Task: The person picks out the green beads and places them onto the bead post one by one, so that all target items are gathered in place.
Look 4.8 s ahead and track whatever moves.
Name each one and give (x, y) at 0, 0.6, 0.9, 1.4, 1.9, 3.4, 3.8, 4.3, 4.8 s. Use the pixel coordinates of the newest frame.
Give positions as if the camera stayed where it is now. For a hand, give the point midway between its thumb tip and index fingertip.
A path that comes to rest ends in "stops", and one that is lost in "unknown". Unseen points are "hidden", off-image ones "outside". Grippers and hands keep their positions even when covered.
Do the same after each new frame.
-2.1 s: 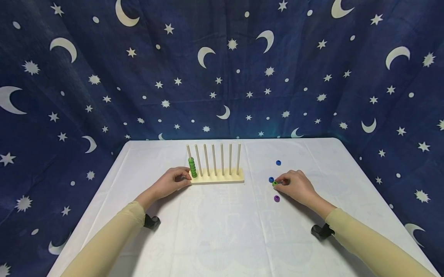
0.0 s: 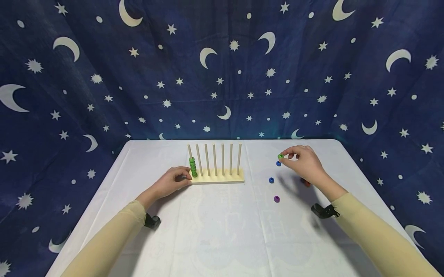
green bead: (281, 156) (272, 142) (265, 139) (254, 136) (243, 135) (215, 138) (209, 139) (201, 140) (194, 139)
right hand: (284, 159) (274, 143) (267, 141) (256, 138) (244, 137) (216, 140) (209, 141) (202, 142) (195, 141)

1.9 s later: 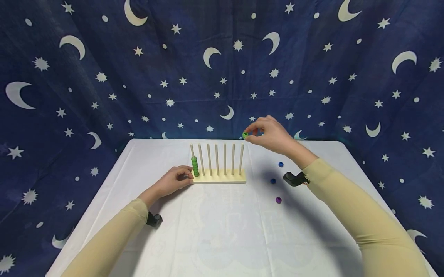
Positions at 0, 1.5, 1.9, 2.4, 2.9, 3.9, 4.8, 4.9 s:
green bead: (246, 135) (218, 138) (211, 139) (203, 139) (197, 139) (191, 142) stops
right hand: (247, 137) (219, 139) (212, 141) (204, 141) (198, 140) (192, 144) stops

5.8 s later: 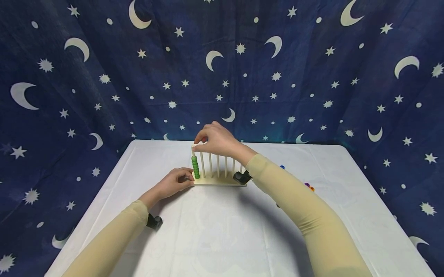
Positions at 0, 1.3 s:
right hand: (195, 149) (253, 145)

